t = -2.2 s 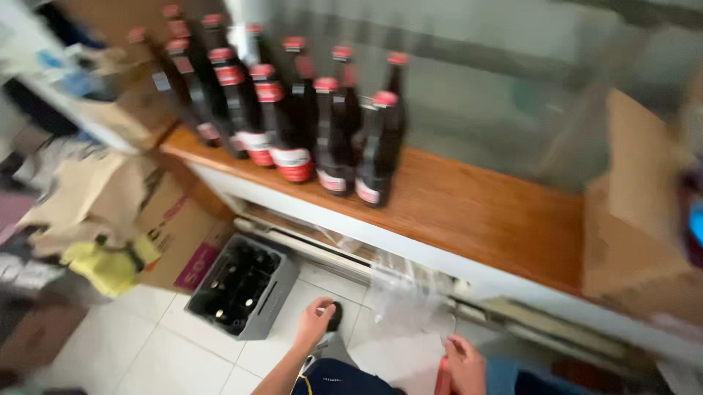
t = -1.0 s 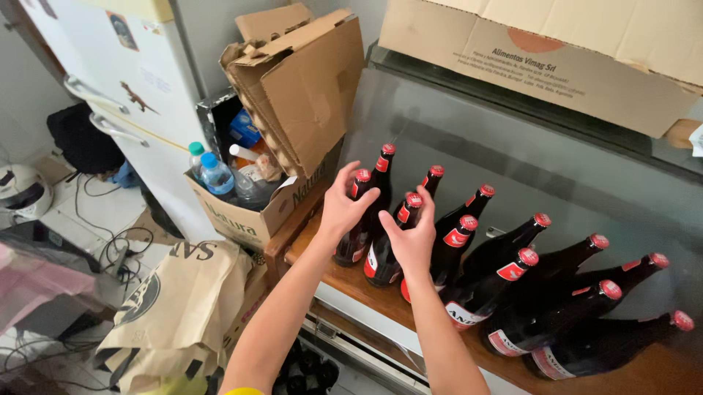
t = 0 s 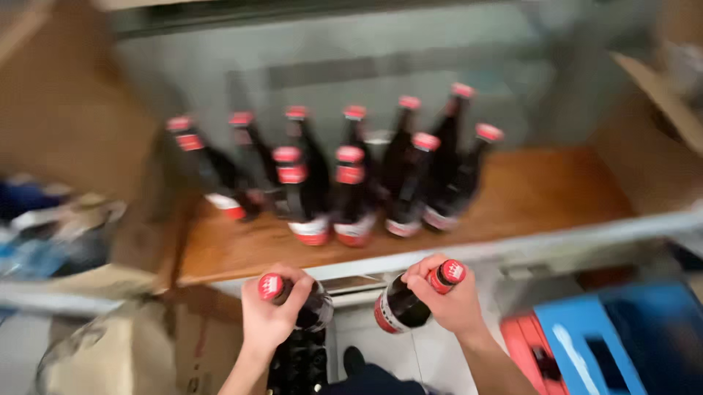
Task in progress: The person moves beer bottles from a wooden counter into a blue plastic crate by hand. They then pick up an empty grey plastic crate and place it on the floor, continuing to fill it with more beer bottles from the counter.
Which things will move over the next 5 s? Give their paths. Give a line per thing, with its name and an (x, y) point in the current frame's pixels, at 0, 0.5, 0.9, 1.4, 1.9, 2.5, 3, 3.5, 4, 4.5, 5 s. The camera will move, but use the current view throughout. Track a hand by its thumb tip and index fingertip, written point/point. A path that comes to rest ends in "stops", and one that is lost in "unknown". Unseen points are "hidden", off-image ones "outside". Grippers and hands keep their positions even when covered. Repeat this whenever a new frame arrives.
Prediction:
dark beer bottle with red cap: (299, 302) (583, 343) outside outside (682, 320) (605, 335) (586, 331) (602, 321) (601, 323) (628, 326) (628, 326)
dark beer bottle with red cap: (413, 300) outside outside outside outside (631, 361) (623, 359) (613, 356) (619, 361) (648, 360) (648, 360)
left hand: (307, 279)/(306, 290) (604, 337)/(596, 343) outside outside outside/(694, 324) (612, 349)/(614, 346) (587, 341)/(596, 341) (605, 322)/(608, 328) (601, 328)/(605, 329) (641, 340)/(637, 340) (524, 319)/(521, 316)
right hand: (412, 276)/(420, 281) outside outside outside (694, 349)/(698, 360) (611, 347)/(615, 347) (600, 351)/(607, 349) (596, 351)/(600, 347) (600, 362)/(611, 352) (640, 379)/(629, 379) (554, 318)/(552, 313)

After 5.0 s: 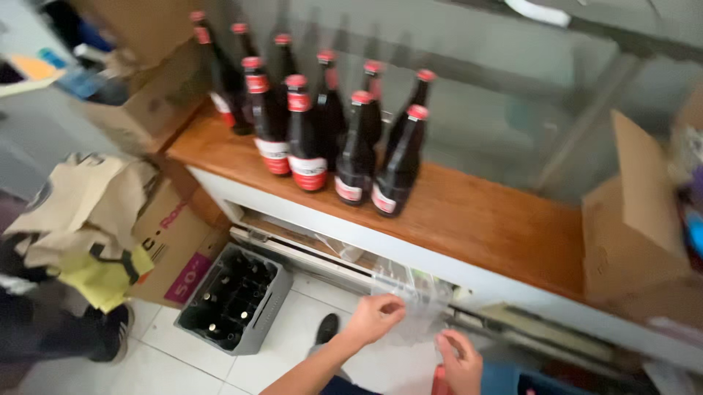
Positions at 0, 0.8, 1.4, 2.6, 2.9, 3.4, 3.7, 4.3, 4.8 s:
dark beer bottle with red cap: (269, 123) (269, 123) (263, 145) outside outside outside outside outside outside
dark beer bottle with red cap: (305, 138) (305, 138) (302, 161) outside outside outside outside outside outside
left hand: (402, 312)/(403, 310) (268, 87)/(246, 62) (272, 114)/(265, 117) outside outside outside outside outside outside
right hand: (441, 337)/(442, 333) (275, 108)/(311, 79) (299, 128)/(305, 126) outside outside outside outside outside outside

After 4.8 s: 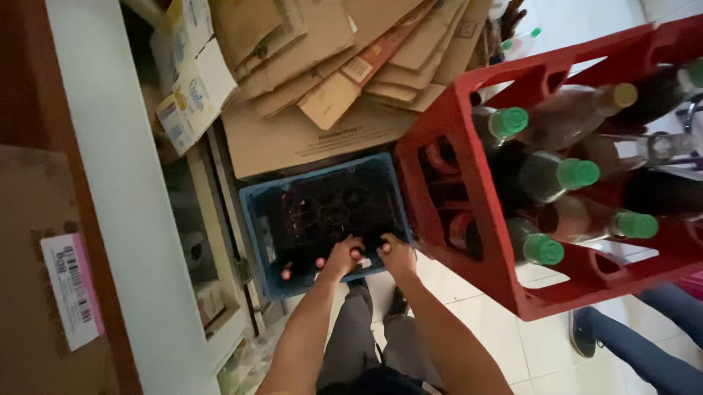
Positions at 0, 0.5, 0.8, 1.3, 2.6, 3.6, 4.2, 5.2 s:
dark beer bottle with red cap: (356, 252) (351, 250) (353, 256) (340, 313) hidden hidden hidden hidden
dark beer bottle with red cap: (384, 247) (387, 240) (387, 247) (380, 268) stops
dark beer bottle with red cap: hidden hidden hidden hidden outside outside outside (273, 254)
dark beer bottle with red cap: hidden hidden hidden hidden outside outside outside (288, 254)
left hand: (366, 257)/(369, 246) (363, 254)/(364, 244) (367, 262)/(364, 243) outside outside outside outside (287, 247)/(282, 247)
right hand: (378, 249)/(381, 236) (384, 248)/(383, 236) (385, 252)/(384, 235) (333, 359)/(329, 345) outside outside (367, 370)/(385, 379) (293, 254)/(293, 252)

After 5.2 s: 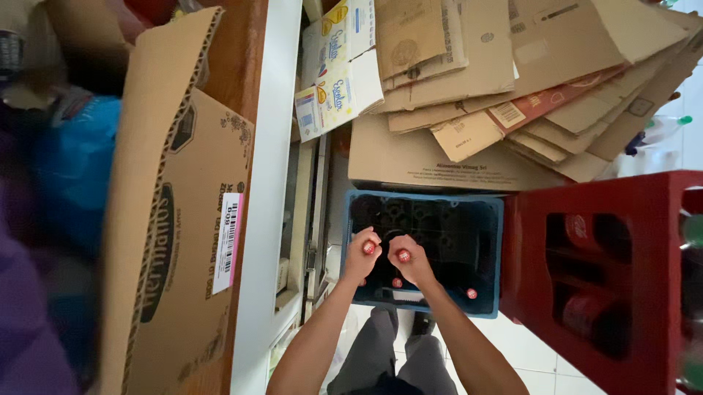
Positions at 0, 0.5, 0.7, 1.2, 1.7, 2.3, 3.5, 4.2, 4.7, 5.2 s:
left hand: (380, 245)/(378, 244) (385, 254)/(381, 251) (387, 254)/(383, 249) (391, 261)/(370, 238) outside outside outside outside outside outside
right hand: (386, 254)/(389, 252) (391, 265)/(391, 260) (393, 265)/(394, 261) (407, 276)/(400, 252) (412, 329)/(406, 328) outside outside outside outside outside

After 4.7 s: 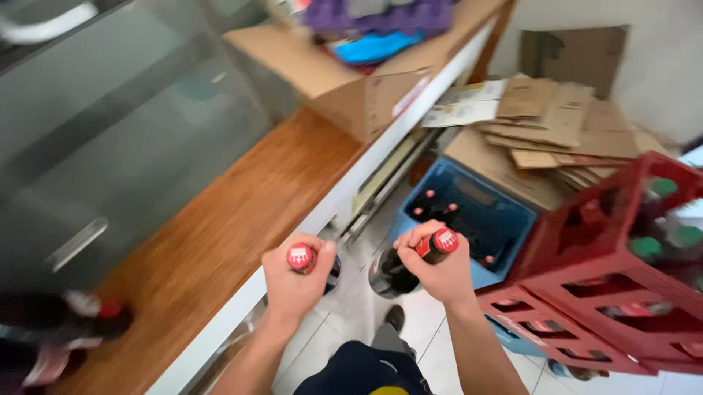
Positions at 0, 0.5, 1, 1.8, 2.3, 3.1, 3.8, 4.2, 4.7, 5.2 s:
dark beer bottle with red cap: (314, 267) (481, 208) (502, 199) (478, 226) (466, 241) (467, 242) (463, 213) stops
dark beer bottle with red cap: (406, 263) (545, 233) (541, 213) (508, 234) (497, 250) (504, 244) hidden hidden hidden hidden
left hand: (328, 243)/(326, 256) (515, 187)/(506, 195) (525, 188)/(519, 190) (497, 224)/(490, 222) (485, 242)/(479, 238) (478, 246)/(478, 229) (470, 233)/(466, 227) (403, 251)/(402, 251) (274, 341)/(275, 339) outside
right hand: (396, 248)/(412, 247) (548, 216)/(559, 219) (538, 203)/(544, 205) (497, 225)/(503, 228) (484, 241)/(491, 243) (490, 241)/(499, 242) (481, 231)/(481, 230) (422, 232)/(422, 230) (302, 281)/(303, 278) (170, 311)/(172, 309)

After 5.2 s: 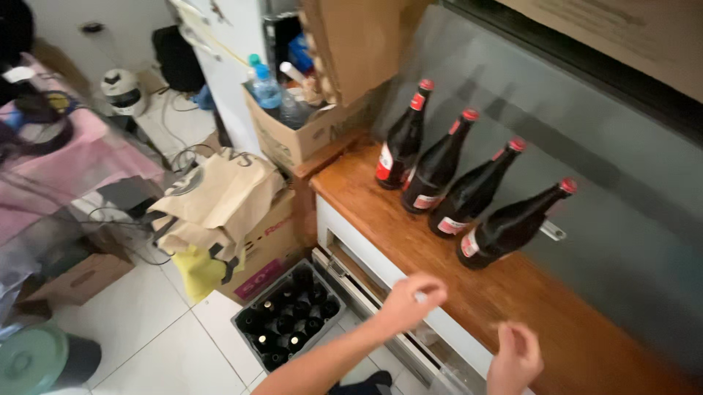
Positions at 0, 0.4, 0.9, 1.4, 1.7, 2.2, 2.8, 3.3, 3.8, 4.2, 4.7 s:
dark beer bottle with red cap: (472, 192) (472, 192) (477, 191) (497, 239) (571, 354) outside outside outside outside outside outside
dark beer bottle with red cap: (511, 227) (511, 227) (505, 227) (551, 295) outside outside outside outside outside outside outside
left hand: (445, 293)/(445, 293) (497, 195)/(489, 162) (521, 168)/(509, 159) (538, 240)/(535, 227) (638, 374)/(631, 365) outside outside outside outside outside outside
right hand: (505, 324)/(508, 327) (529, 226)/(572, 224) (523, 194)/(535, 200) (570, 271)/(580, 282) outside outside outside outside outside outside outside

